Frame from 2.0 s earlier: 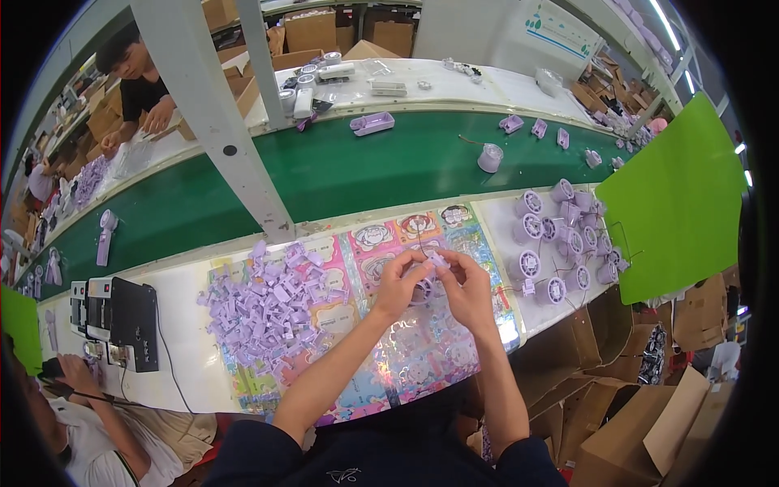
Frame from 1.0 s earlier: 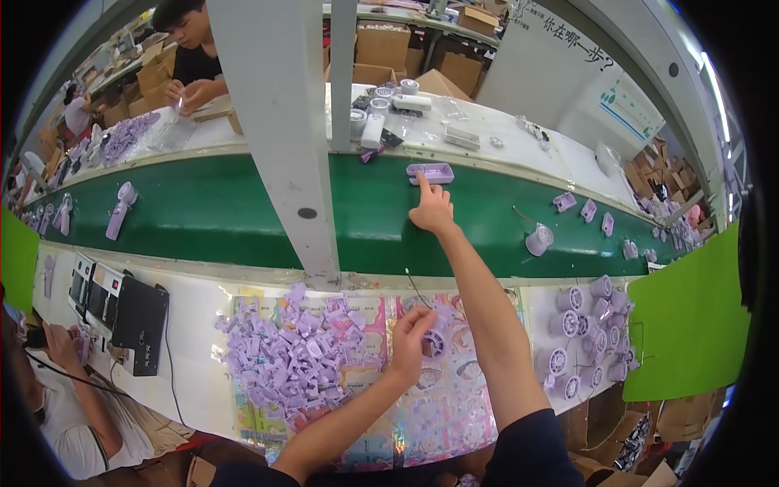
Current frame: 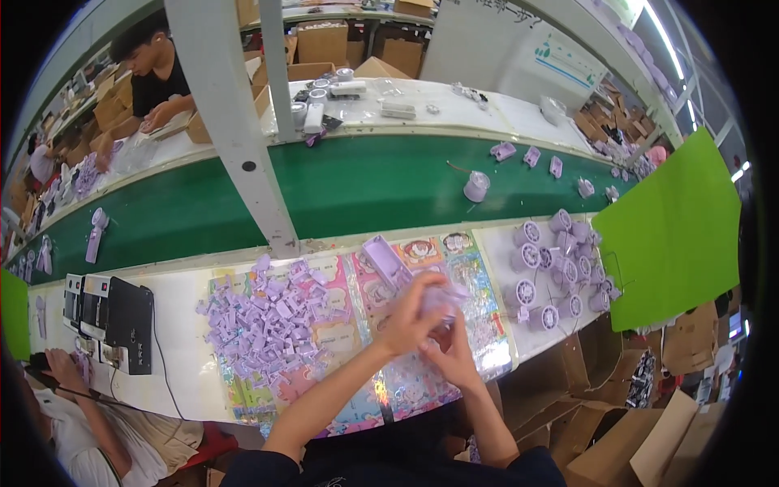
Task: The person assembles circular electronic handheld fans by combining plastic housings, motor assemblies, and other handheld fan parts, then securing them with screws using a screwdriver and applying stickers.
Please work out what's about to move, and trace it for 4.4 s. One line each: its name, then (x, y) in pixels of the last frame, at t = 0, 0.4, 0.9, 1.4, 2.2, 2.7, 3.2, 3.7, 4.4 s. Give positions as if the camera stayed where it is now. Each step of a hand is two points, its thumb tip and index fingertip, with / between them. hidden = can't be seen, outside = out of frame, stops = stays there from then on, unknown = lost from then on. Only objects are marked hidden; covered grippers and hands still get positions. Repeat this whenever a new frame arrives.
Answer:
purple round fan head: (439, 304) (460, 323) (457, 312) (445, 307) (418, 247) (427, 247) (394, 223) (349, 176) (335, 158)
purple fan handle shell: (386, 262) (398, 274) (407, 293) (411, 305) (391, 274) (400, 278) (387, 263) (355, 213) (338, 195)
left hand: (441, 308)/(441, 283) (385, 281)/(406, 251) (396, 310)/(397, 279) (406, 323)/(416, 283) (401, 276)/(394, 252) (405, 280)/(402, 261) (385, 273)/(375, 242) (376, 250)/(355, 235) (400, 285)/(403, 280)
right hand: (419, 345)/(440, 302) (440, 333)/(467, 311) (438, 322)/(469, 295) (442, 320)/(449, 282) (432, 297)/(449, 269) (382, 326)/(390, 310) (392, 306)/(392, 297) (365, 236)/(366, 231) (348, 271)/(344, 257)

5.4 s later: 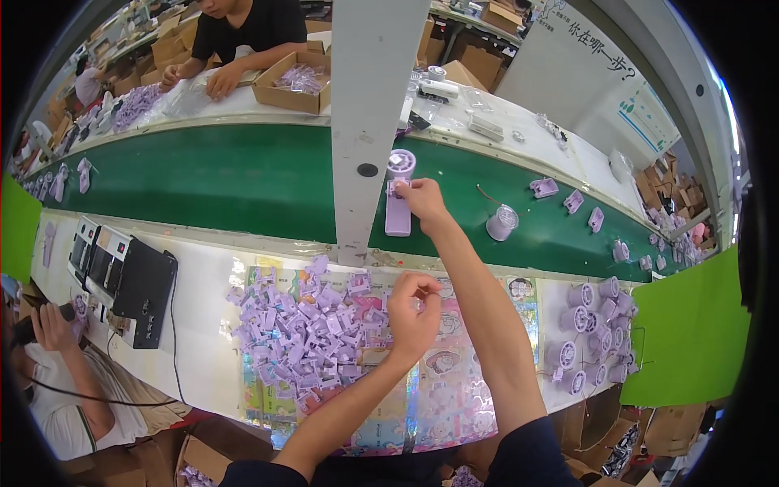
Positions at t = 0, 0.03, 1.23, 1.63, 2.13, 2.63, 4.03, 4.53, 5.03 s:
purple round fan head: (400, 163) (406, 163) (428, 171) stops
purple fan handle shell: (398, 211) (401, 211) (418, 212) stops
purple round fan head: (502, 222) (502, 222) (502, 222) (485, 221) (479, 301) (477, 327) (460, 333) (445, 326) (442, 325)
small purple hinge piece: hidden hidden hidden hidden hidden hidden (490, 334) (481, 314) hidden
left hand: (432, 288)/(435, 286) (431, 287)/(434, 285) (453, 303)/(455, 301) (460, 302)/(459, 294) (467, 297)/(476, 287) (485, 352)/(494, 315) (479, 354)/(483, 327) (470, 319)/(471, 312) (467, 320)/(465, 312)
right hand: (394, 185)/(402, 190) (400, 185)/(406, 189) (426, 189)/(438, 192) (478, 221)/(495, 202) (474, 311)/(492, 285) (405, 332)/(406, 320) (485, 340)/(490, 323) (477, 322)/(481, 308) (518, 214)/(520, 202)

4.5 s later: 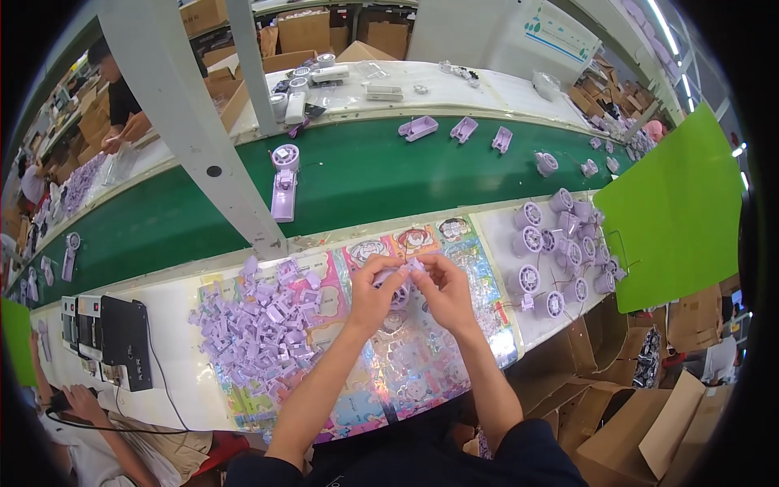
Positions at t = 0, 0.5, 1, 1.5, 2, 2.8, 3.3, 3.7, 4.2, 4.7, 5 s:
purple round fan head: (394, 290) (384, 276) (395, 280) (380, 270) (398, 288) (469, 334) (468, 331) (467, 330) (466, 319) (461, 312) (454, 302)
purple fan handle shell: (417, 128) (417, 128) (417, 128) (390, 187) (435, 295) (441, 317) (431, 329) (427, 329) (423, 322) (417, 309) (413, 303)
purple fan handle shell: (464, 129) (464, 129) (434, 149) (405, 169) (434, 258) stops
left hand: (405, 275)/(404, 267) (402, 277)/(398, 270) (417, 288)/(413, 275) (401, 276)/(397, 263) (409, 282)/(409, 269) (407, 315)/(437, 294) (411, 338)/(426, 305) (413, 342)/(429, 304) (422, 337)/(435, 303) (428, 323)/(426, 295) (423, 316)/(421, 289)
right hand: (412, 274)/(412, 261) (433, 161)/(434, 150) (438, 139)/(437, 118) (414, 204)/(405, 196) (448, 324)/(442, 295) (443, 346)/(480, 313) (451, 343)/(476, 308) (470, 336)/(474, 305) (475, 329)/(469, 297) (471, 319)/(461, 290) (458, 314)/(467, 283)

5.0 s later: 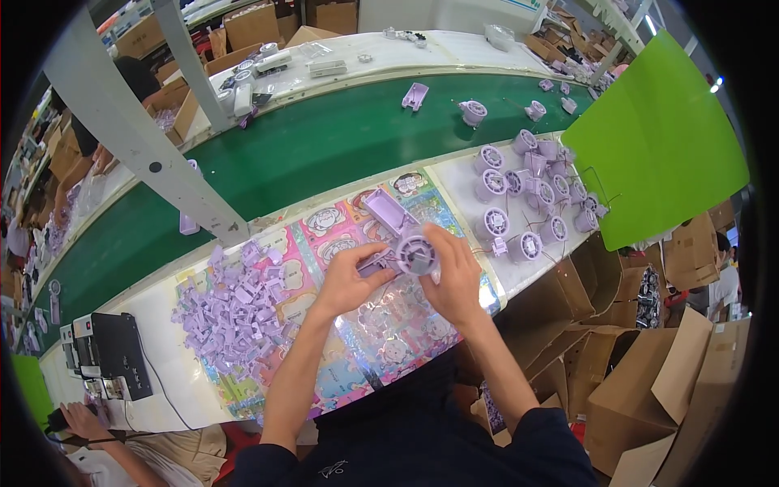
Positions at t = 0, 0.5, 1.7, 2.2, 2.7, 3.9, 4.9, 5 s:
purple round fan head: (415, 253) (327, 133) (242, 153) stops
purple fan handle shell: (376, 262) (318, 175) (187, 213) stops
purple fan handle shell: (392, 213) (392, 213) (400, 229) (392, 257) (391, 264) (379, 258) (298, 166) (297, 165)
purple round fan head: (494, 223) (494, 223) (494, 223) (494, 223) (464, 218) (418, 240) (305, 132) (302, 132)
left hand: (392, 274)/(387, 248) (316, 161)/(307, 159) (384, 242)/(404, 214) (387, 269)/(384, 240) (380, 279)/(380, 241) (393, 264)/(385, 239) (302, 152)/(290, 161) (300, 154)/(290, 162)
right hand: (426, 268)/(427, 233) (408, 270)/(413, 261) (414, 268)/(418, 263) (467, 246)/(466, 224) (455, 233)/(460, 206) (396, 243)/(416, 216) (410, 249)/(417, 244) (412, 248)/(418, 243)

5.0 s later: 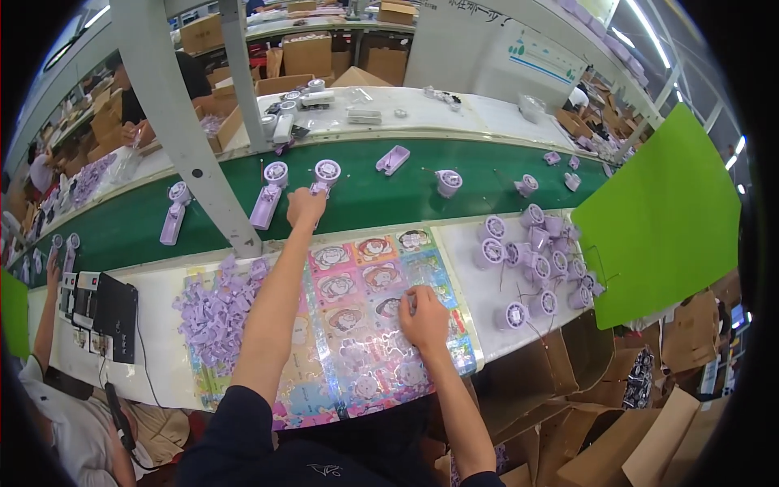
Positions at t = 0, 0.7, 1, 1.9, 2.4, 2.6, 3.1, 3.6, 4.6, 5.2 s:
purple fan handle shell: (316, 201) (287, 209) stops
purple round fan head: (327, 172) (248, 183) stops
purple fan handle shell: (392, 159) (392, 159) (392, 159) (392, 159) (379, 164) (380, 167) (371, 167) (376, 211) (379, 275) (379, 275)
purple round fan head: (448, 183) (448, 183) (448, 183) (448, 183) (448, 183) (448, 183) (448, 183) (448, 183) (420, 195) (399, 279)
left hand: (322, 191)/(311, 197) (402, 283)/(402, 275) (407, 282)/(406, 275) (407, 276)/(407, 271) (410, 283)/(408, 279) (410, 281)/(409, 277) (408, 277)/(407, 273) (379, 241)/(374, 228) (390, 242)/(384, 243) (391, 266)/(383, 247)
right hand: (403, 298)/(410, 295) (410, 301)/(412, 297) (371, 298)/(370, 289) (330, 265)/(330, 251) (378, 187)/(374, 174) (379, 188)/(379, 187) (384, 185)/(373, 176) (399, 235)/(393, 229) (396, 195)/(414, 165) (425, 300)/(438, 263)

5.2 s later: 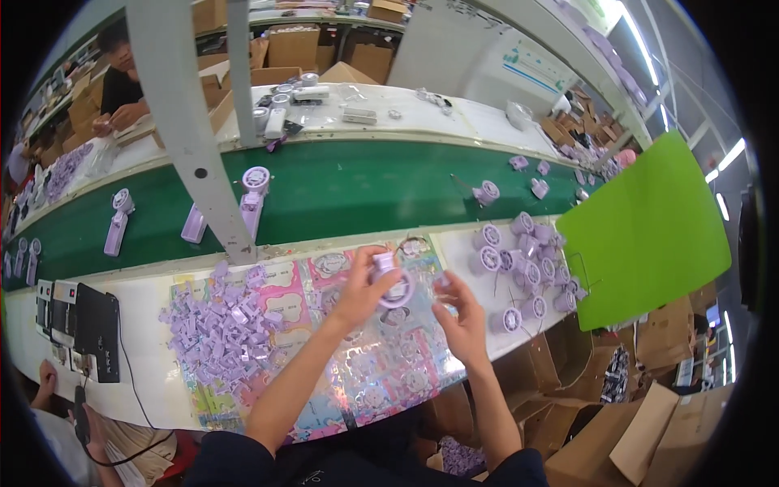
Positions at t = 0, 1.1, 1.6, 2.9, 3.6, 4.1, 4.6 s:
purple fan handle shell: (387, 284) (387, 284) (387, 284) (389, 297) (381, 341) (374, 301) (284, 198)
purple round fan head: (392, 284) (373, 359) (375, 369) (460, 344) (444, 356) (420, 309) (304, 165)
small purple hinge piece: (441, 281) (422, 324) (385, 344) (434, 323) (394, 344) (383, 301) (293, 179)
left hand: (397, 274)/(387, 254) (371, 357)/(367, 334) (373, 369)/(371, 341) (376, 304)/(393, 277) (385, 358)/(392, 326) (378, 311)/(379, 287) (295, 183)/(284, 183)
right hand: (431, 307)/(442, 271) (415, 333)/(422, 322) (382, 350)/(387, 338) (425, 347)/(458, 322) (422, 359)/(420, 329) (424, 322)/(441, 300) (410, 318)/(417, 315)

